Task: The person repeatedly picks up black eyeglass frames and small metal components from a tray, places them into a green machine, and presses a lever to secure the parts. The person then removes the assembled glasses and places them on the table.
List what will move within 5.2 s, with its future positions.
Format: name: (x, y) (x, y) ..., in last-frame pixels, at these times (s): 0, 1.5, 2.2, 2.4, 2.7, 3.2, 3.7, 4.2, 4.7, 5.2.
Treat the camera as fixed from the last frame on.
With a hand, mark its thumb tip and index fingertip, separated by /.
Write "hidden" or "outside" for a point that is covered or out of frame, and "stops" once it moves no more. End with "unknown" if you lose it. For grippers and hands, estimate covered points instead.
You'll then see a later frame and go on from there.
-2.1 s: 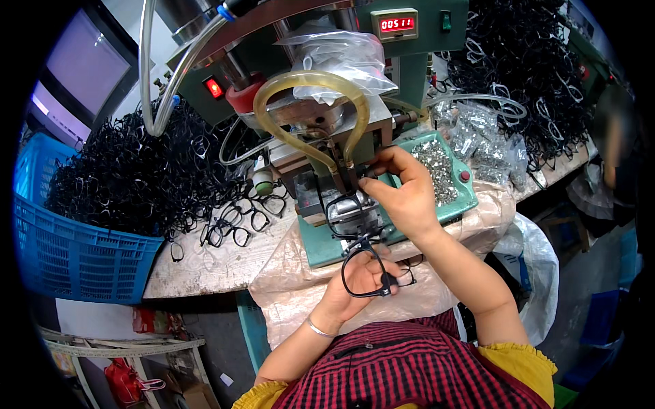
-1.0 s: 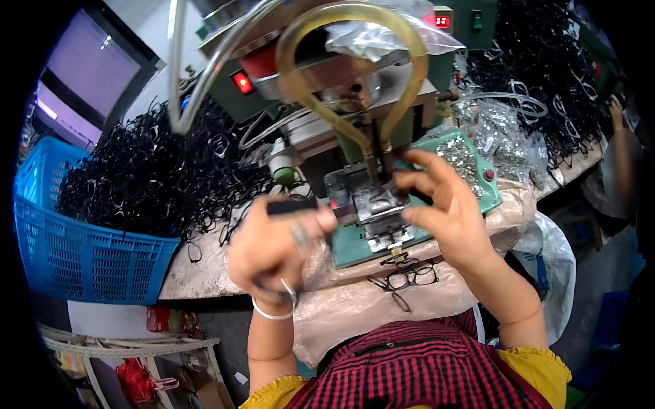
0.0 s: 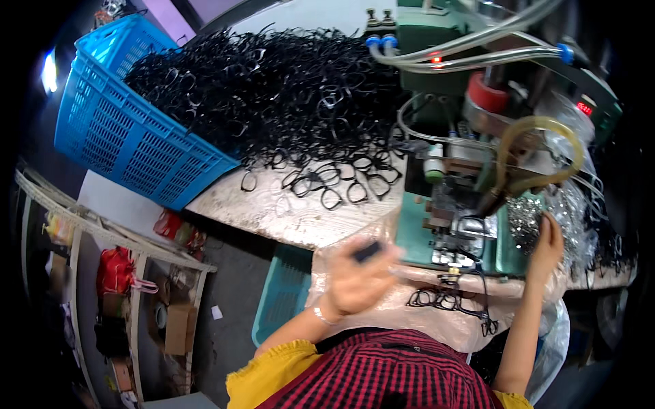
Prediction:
black eyeglass frame: hidden (402, 170) (471, 258) (467, 260) (466, 265) (466, 265) (466, 265) hidden hidden hidden
clear eyeglass frame: hidden hidden hidden hidden hidden hidden hidden (410, 164) (469, 269) (469, 266)
left hand: (384, 265)/(387, 259) (411, 175)/(403, 196) (482, 312)/(463, 291) (470, 320)/(463, 293) (260, 217)/(259, 206) (281, 204)/(283, 195) (376, 184)/(374, 175) (425, 185)/(421, 168) (464, 275)/(473, 269) (440, 293)/(450, 274)
right hand: (543, 222)/(544, 213) (480, 211)/(502, 182) (528, 250)/(540, 235) (519, 237)/(527, 231) (525, 231)/(527, 226) (535, 263)/(537, 258) (502, 210)/(504, 202) (483, 215)/(505, 186) (547, 230)/(553, 220) (547, 238)/(550, 238)

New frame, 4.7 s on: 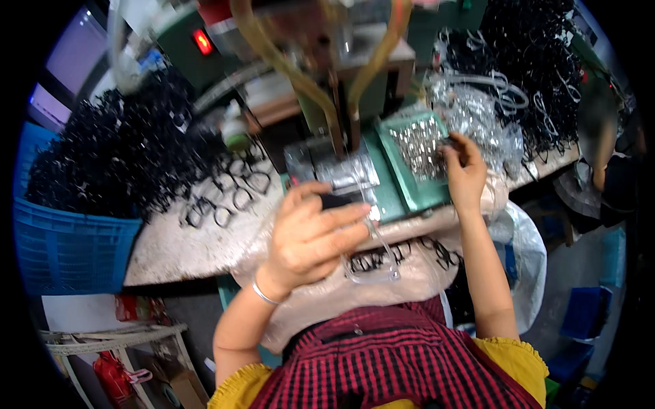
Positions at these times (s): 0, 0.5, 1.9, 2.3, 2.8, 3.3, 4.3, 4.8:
black eyeglass frame: hidden hidden (227, 207) (221, 189) (357, 240) (351, 229) (351, 229) hidden
black eyeglass frame: hidden hidden hidden hidden hidden hidden (227, 188) (211, 182)
left hand: (359, 239)/(364, 229) (349, 265)/(343, 244) (213, 203)/(209, 190) (247, 202)/(247, 189) (361, 239)/(365, 229) (224, 195)/(219, 181) (212, 184)/(224, 182) (194, 168)/(200, 150)
right hand: (453, 146)/(455, 133) (458, 153)/(461, 152) (355, 161)/(367, 130) (356, 175)/(358, 133) (443, 179)/(446, 160) (411, 154)/(416, 145) (386, 154)/(384, 145) (348, 163)/(363, 127)

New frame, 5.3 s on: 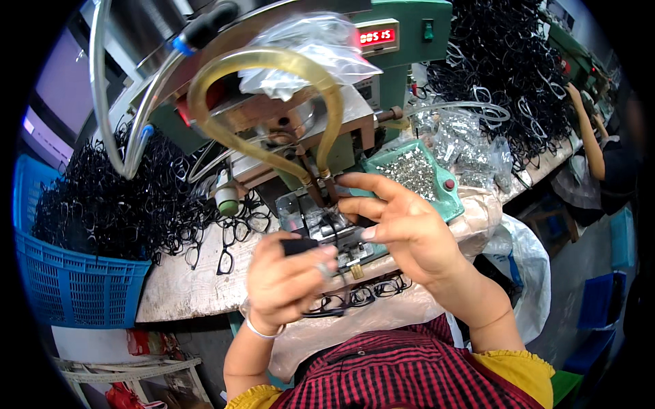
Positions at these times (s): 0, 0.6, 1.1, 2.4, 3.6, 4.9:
black eyeglass frame: (327, 256) (344, 262) (377, 252) hidden hidden hidden
black eyeglass frame: hidden hidden hidden (216, 208) (392, 243) (396, 249)
left hand: (327, 273)/(325, 264) (324, 274)/(323, 267) (225, 248)/(222, 246) (230, 219)/(221, 196) (356, 271)/(359, 261) (239, 253)/(236, 253)
right hand: (366, 230)/(346, 175) (412, 189)/(417, 186) (416, 177)/(416, 171) (337, 206)/(345, 169) (413, 174)/(417, 169) (463, 212)/(464, 205)

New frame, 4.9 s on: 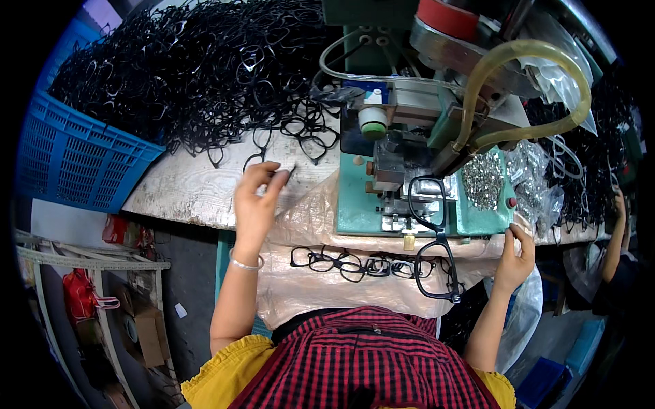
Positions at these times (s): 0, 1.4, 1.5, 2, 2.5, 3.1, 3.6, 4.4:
black eyeglass frame: hidden (258, 154) (258, 154) (258, 154) (258, 154) (258, 154) (269, 158) (284, 164)
left hand: (278, 174)/(274, 173) (448, 295)/(429, 279) (444, 295)/(425, 276) (447, 293)/(429, 270) (391, 240)/(383, 223) (352, 128)/(336, 116) (267, 132)/(264, 124) (273, 170)/(286, 156)
right hand: (510, 234)/(513, 229) (479, 186)/(484, 181) (483, 183)/(486, 178) (503, 177)/(505, 173) (493, 194)/(494, 188) (495, 204)/(498, 198) (465, 181)/(470, 170) (460, 196)/(475, 166)

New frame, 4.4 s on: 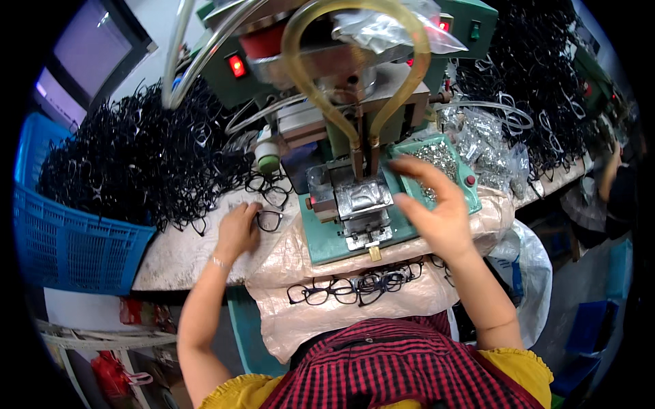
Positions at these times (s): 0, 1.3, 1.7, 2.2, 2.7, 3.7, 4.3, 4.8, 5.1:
black eyeglass frame: (258, 217) (377, 244) (377, 244) (377, 244) hidden hidden hidden hidden hidden
black eyeglass frame: hidden hidden (264, 214) (264, 224) (219, 183) (377, 240) stops
black eyeglass frame: hidden hidden hidden hidden hidden hidden hidden (213, 230) (242, 214)
left hand: (251, 224)/(258, 209) (261, 191)/(260, 185) (265, 214)/(267, 210) (276, 219)/(267, 215) (200, 163)/(237, 150) (273, 234)/(280, 220) (188, 207)/(187, 208) (209, 226)/(211, 224) (233, 224)/(235, 211)
right hand: (401, 198)/(406, 166) (442, 174)/(443, 167) (481, 207)/(481, 202) (382, 177)/(390, 150) (372, 188)/(383, 148) (441, 177)/(444, 174) (450, 184)/(451, 179) (382, 176)/(390, 159) (376, 184)/(388, 150)

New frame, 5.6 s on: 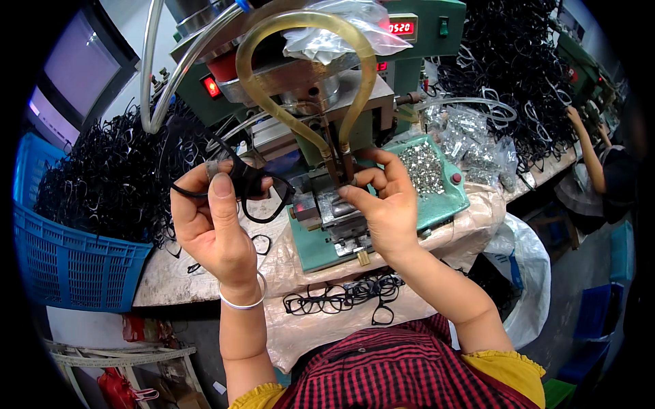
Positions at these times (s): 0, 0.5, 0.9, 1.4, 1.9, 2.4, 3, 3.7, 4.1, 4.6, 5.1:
black eyeglass frame: (230, 179) (360, 243) (357, 248) (357, 248) (357, 248) (357, 248) hidden hidden hidden hidden hidden
black eyeglass frame: hidden (246, 240) (246, 240) (247, 241) (257, 226) stops
black eyeglass frame: hidden hidden hidden hidden (226, 213) (201, 260) (357, 245) (352, 257) stops
black eyeglass frame: hidden hidden hidden hidden hidden hidden (210, 275) (210, 275) (214, 244) (201, 206) (207, 196)
left hand: (215, 182)/(221, 165) (353, 262)/(359, 253) (298, 280)/(285, 268) (249, 251)/(254, 244) (222, 199)/(224, 192) (185, 243)/(205, 220) (365, 234)/(381, 237) (195, 258)/(184, 264) (218, 234)/(220, 239) (196, 179)/(198, 172) (206, 176)/(208, 173)
right hand: (344, 191)/(359, 153) (435, 173)/(437, 160) (418, 168)/(422, 166) (423, 166)/(423, 160) (437, 208)/(438, 200) (349, 191)/(359, 156) (421, 182)/(425, 172) (423, 169)/(424, 164) (421, 159)/(422, 156) (437, 175)/(437, 167) (368, 184)/(371, 174)

